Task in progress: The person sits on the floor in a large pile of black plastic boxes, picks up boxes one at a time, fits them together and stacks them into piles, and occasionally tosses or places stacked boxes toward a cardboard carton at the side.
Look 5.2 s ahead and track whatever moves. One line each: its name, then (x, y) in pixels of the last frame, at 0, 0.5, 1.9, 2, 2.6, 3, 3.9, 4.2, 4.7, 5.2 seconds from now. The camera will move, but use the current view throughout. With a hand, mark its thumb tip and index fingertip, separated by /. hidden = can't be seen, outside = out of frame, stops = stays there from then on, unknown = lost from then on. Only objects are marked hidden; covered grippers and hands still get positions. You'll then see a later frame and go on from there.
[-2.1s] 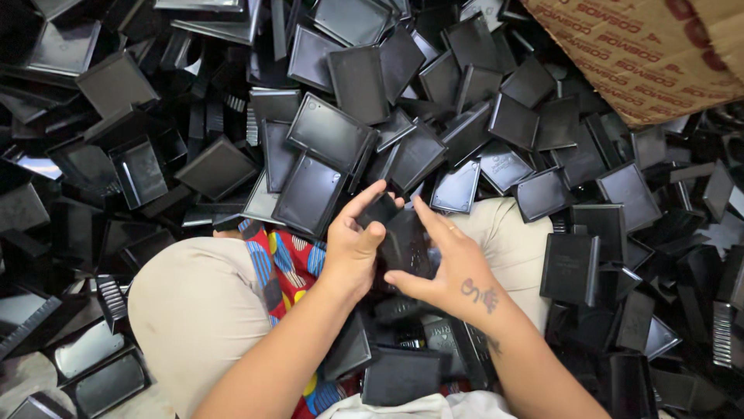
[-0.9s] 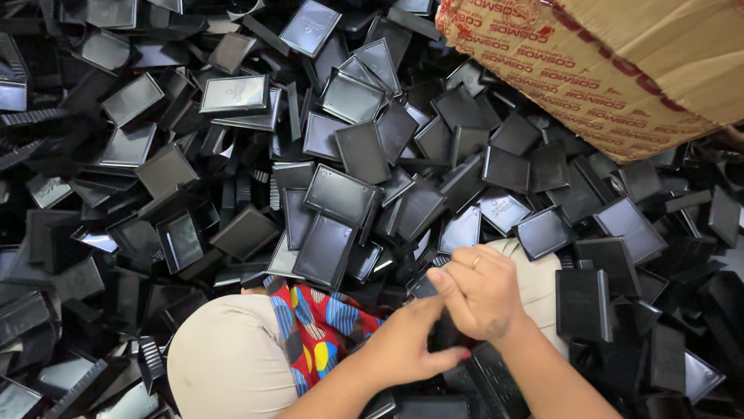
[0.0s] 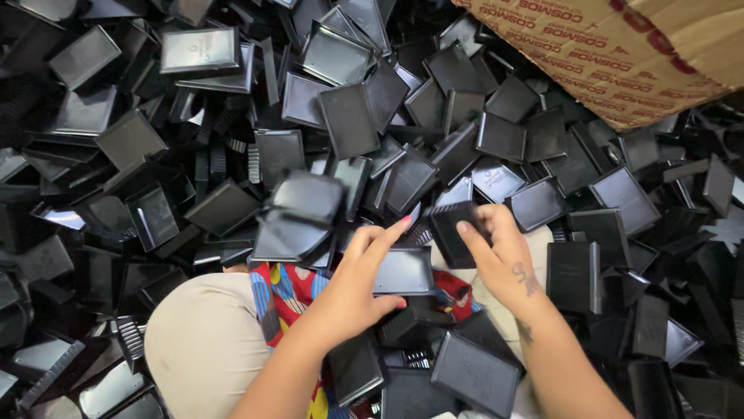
black plastic box half: (401, 272) (417, 259) hidden hidden hidden hidden hidden hidden hidden hidden
embossed black plastic box half: (457, 234) (436, 261) (465, 356) (465, 356) (465, 356) (465, 356) (465, 356) (465, 356) hidden hidden
black plastic box: hidden hidden (347, 199) (348, 200) (433, 215) (419, 204) (439, 210) (475, 252) (498, 330) (498, 330)
black plastic box half: hidden hidden hidden hidden hidden (281, 218) (281, 218) (281, 218) (294, 209) (361, 215)
ribbed black plastic box half: hidden hidden hidden hidden hidden hidden hidden hidden (411, 239) (437, 214)
left hand: (404, 307)/(402, 217) (416, 276)/(409, 232) (366, 231)/(323, 206) (365, 229)/(324, 211) (431, 209)/(395, 177) (431, 231)/(377, 176) (419, 238)/(405, 202) (428, 256)/(418, 230) (314, 233)/(264, 200) (376, 241)/(346, 181)
right hand: (454, 233)/(463, 223) (429, 291)/(440, 232) (404, 250)/(392, 226) (408, 235)/(409, 226) (451, 216)/(413, 192) (417, 231)/(403, 192) (419, 255)/(422, 210) (492, 216)/(473, 231) (409, 252)/(412, 233) (453, 211)/(458, 196)

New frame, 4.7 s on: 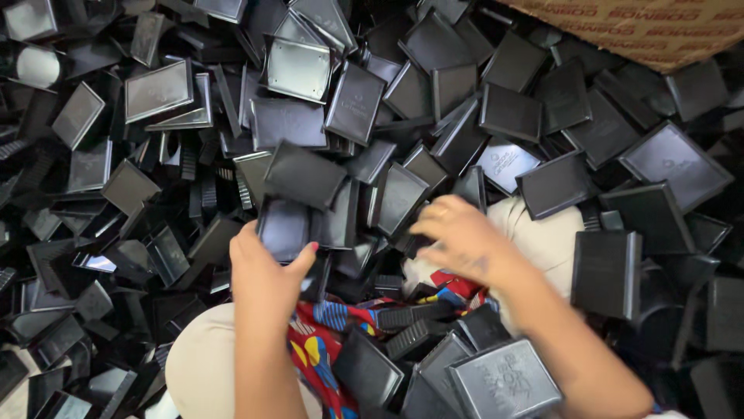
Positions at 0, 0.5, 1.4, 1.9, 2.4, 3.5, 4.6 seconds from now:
black plastic box half: (285, 229) (333, 239) (402, 221) (394, 230) (456, 310) hidden hidden
ribbed black plastic box half: (416, 241) (441, 210) (454, 208) (428, 220) hidden hidden hidden
black plastic box: hidden hidden hidden hidden (504, 171) (407, 231) (418, 250)
left hand: (314, 247)/(259, 221) (365, 257)/(320, 200) (403, 253)/(369, 190) (400, 254)/(383, 188) (422, 329)/(421, 260) (401, 273)/(390, 252) (409, 261)/(382, 211)
right hand: (416, 255)/(416, 234) (460, 203)/(462, 187) (429, 260)/(441, 173) (418, 272)/(420, 189) (508, 163)/(499, 144) (433, 234)/(420, 196) (421, 258)/(404, 202)

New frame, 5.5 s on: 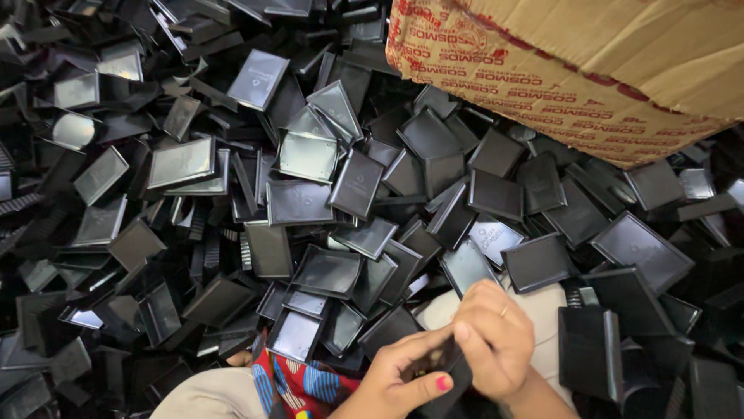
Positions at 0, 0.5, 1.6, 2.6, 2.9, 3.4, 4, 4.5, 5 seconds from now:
black plastic box: (444, 372) (409, 349) hidden hidden hidden hidden hidden hidden hidden
black plastic box half: hidden hidden (468, 227) (385, 309) (385, 299) (373, 311) (422, 321) hidden hidden
ribbed black plastic box: hidden hidden hidden hidden hidden (347, 306) (381, 318) (358, 322) (320, 312)
left hand: (446, 388)/(453, 332) (398, 351)/(395, 333) (259, 253)/(245, 251) (367, 291)/(348, 249) (342, 291)/(391, 267) (325, 345)/(357, 274) (402, 395)/(382, 278) (408, 348)/(363, 286) (327, 329)/(304, 239)
right hand: (461, 328)/(461, 328) (458, 368)/(445, 344) (536, 212)/(490, 198) (384, 322)/(383, 251) (371, 326)/(393, 250) (369, 364)/(374, 274) (397, 381)/(428, 283) (463, 321)/(471, 267) (550, 282)/(562, 256)

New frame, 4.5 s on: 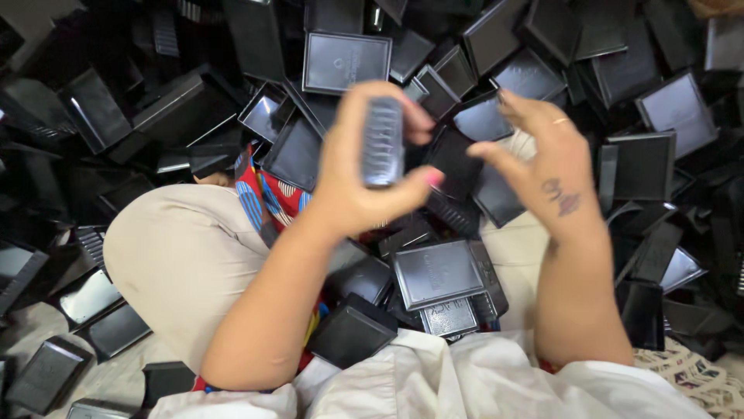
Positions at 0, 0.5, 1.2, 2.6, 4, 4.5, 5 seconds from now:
ribbed black plastic box: (381, 142) (328, 129) (362, 179) (403, 262) hidden hidden hidden
embossed black plastic box: (438, 274) (438, 274) (438, 274) (474, 315) hidden hidden hidden
left hand: (436, 178)/(396, 97) (339, 147)/(309, 23) (367, 156)/(353, 111) (406, 244)/(391, 196) (520, 418)/(523, 301) (446, 275)/(419, 167) (398, 302)/(361, 217)
right hand: (471, 169)/(497, 110) (570, 140)/(595, 113) (425, 199)/(444, 154) (461, 313)/(475, 250) (529, 312)/(528, 279) unknown

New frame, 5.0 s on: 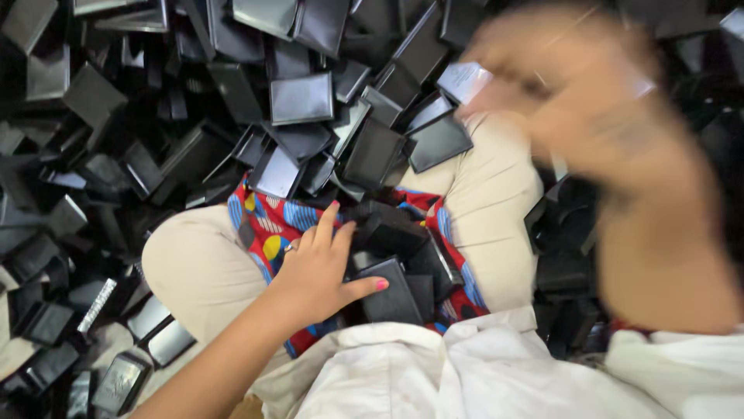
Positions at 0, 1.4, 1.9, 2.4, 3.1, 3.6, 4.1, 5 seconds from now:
stack of black plastic boxes: hidden (439, 250) (445, 282) (401, 312) (445, 292) (458, 299) (476, 294) (479, 305)
left hand: (384, 291)/(345, 222) (454, 315)/(402, 195) (375, 306)/(352, 211) (349, 324)/(337, 226) (382, 262)/(370, 195) (350, 197)/(344, 174) (468, 396)/(396, 213) (470, 396)/(427, 217)

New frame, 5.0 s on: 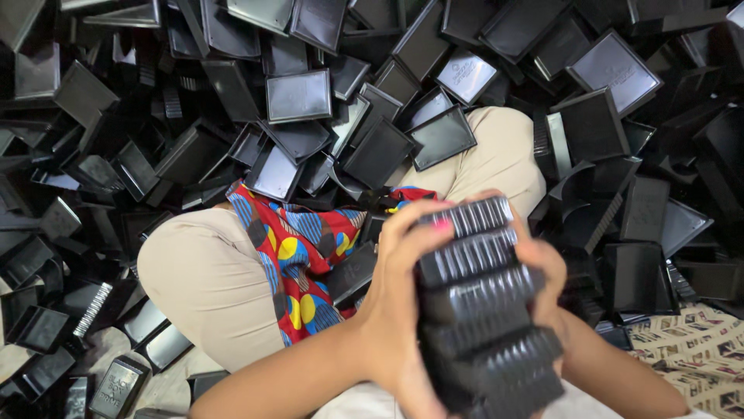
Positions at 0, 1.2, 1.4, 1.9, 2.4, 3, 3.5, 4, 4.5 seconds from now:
stack of black plastic boxes: hidden (431, 257) (426, 262) (460, 228) (440, 266) (396, 256) (394, 251) (481, 178) (446, 314)
black plastic box: hidden hidden hidden hidden hidden hidden (367, 285) (350, 233) (385, 258)
left hand: (477, 403)/(432, 219) (354, 261)/(349, 217) (387, 319)/(370, 235) (386, 302)/(362, 235) (414, 255)/(402, 212) (373, 319)/(355, 267) (371, 303)/(365, 272) (363, 222)/(346, 208) (380, 255)/(372, 232)
right hand: (519, 265)/(474, 225) (469, 169)/(467, 121) (410, 263)/(416, 226) (470, 253)/(466, 202) (439, 297)/(442, 216) (413, 278)/(379, 226) (416, 283)/(381, 212) (481, 228)/(455, 173) (480, 351)/(446, 240)

